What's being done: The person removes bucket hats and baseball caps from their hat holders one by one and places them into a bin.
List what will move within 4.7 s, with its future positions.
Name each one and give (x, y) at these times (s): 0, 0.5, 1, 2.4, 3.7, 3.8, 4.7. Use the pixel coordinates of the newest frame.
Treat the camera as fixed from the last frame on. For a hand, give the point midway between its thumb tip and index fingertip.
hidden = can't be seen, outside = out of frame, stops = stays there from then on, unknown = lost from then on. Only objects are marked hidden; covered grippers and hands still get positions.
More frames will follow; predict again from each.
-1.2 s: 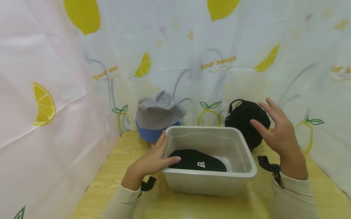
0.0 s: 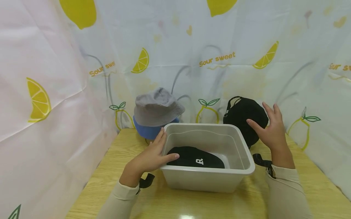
plain black baseball cap: (246, 117) (246, 117) (246, 117) (244, 116) (250, 115) (251, 114) (260, 112)
right hand: (255, 112) (253, 114) (253, 115) (251, 117) (262, 110) (263, 110) (276, 106)

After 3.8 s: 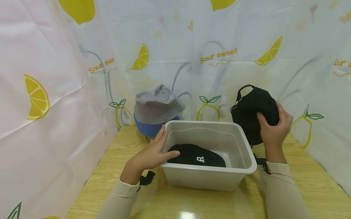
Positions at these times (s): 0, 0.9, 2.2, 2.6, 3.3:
plain black baseball cap: (254, 113) (264, 110) (274, 90) (268, 90) (241, 96)
right hand: (265, 108) (279, 104) (289, 77) (282, 76) (253, 80)

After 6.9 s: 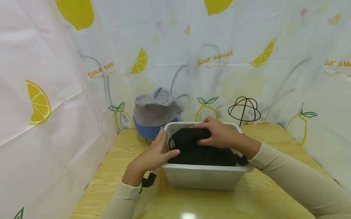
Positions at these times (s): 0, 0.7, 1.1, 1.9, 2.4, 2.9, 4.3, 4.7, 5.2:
plain black baseball cap: (197, 148) (196, 152) (195, 155) (194, 158) (193, 159) (192, 160) (191, 162) (192, 162) (199, 158)
right hand: (191, 136) (190, 144) (187, 148) (187, 158) (184, 161) (183, 163) (179, 166) stops

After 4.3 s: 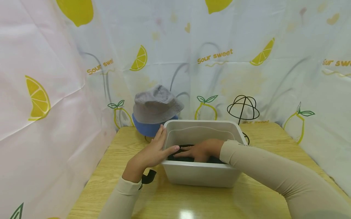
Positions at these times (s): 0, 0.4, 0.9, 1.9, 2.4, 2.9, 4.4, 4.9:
plain black baseball cap: (192, 158) (192, 159) (201, 154) stops
right hand: (178, 164) (178, 164) (178, 161) (190, 137) (202, 131) (214, 128) (225, 137) (223, 137)

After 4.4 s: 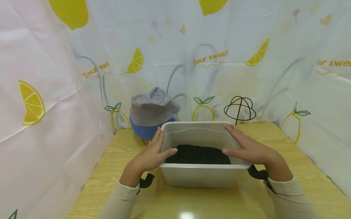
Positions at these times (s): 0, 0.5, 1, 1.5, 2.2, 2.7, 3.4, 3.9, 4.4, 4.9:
left hand: (165, 138) (165, 138) (165, 138) (166, 138) (167, 133) (165, 119) (161, 108) (160, 104) (159, 99) (158, 100)

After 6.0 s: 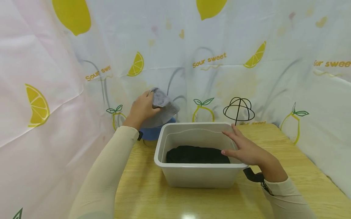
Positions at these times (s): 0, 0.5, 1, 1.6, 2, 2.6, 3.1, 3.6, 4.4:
gray bucket hat: (159, 109) (159, 102) (160, 91) (157, 87) (164, 90) (178, 101) (188, 108) (196, 118) (201, 129)
left hand: (154, 100) (151, 93) (149, 83) (143, 80) (148, 83) (164, 93) (173, 101) (181, 110) (189, 120)

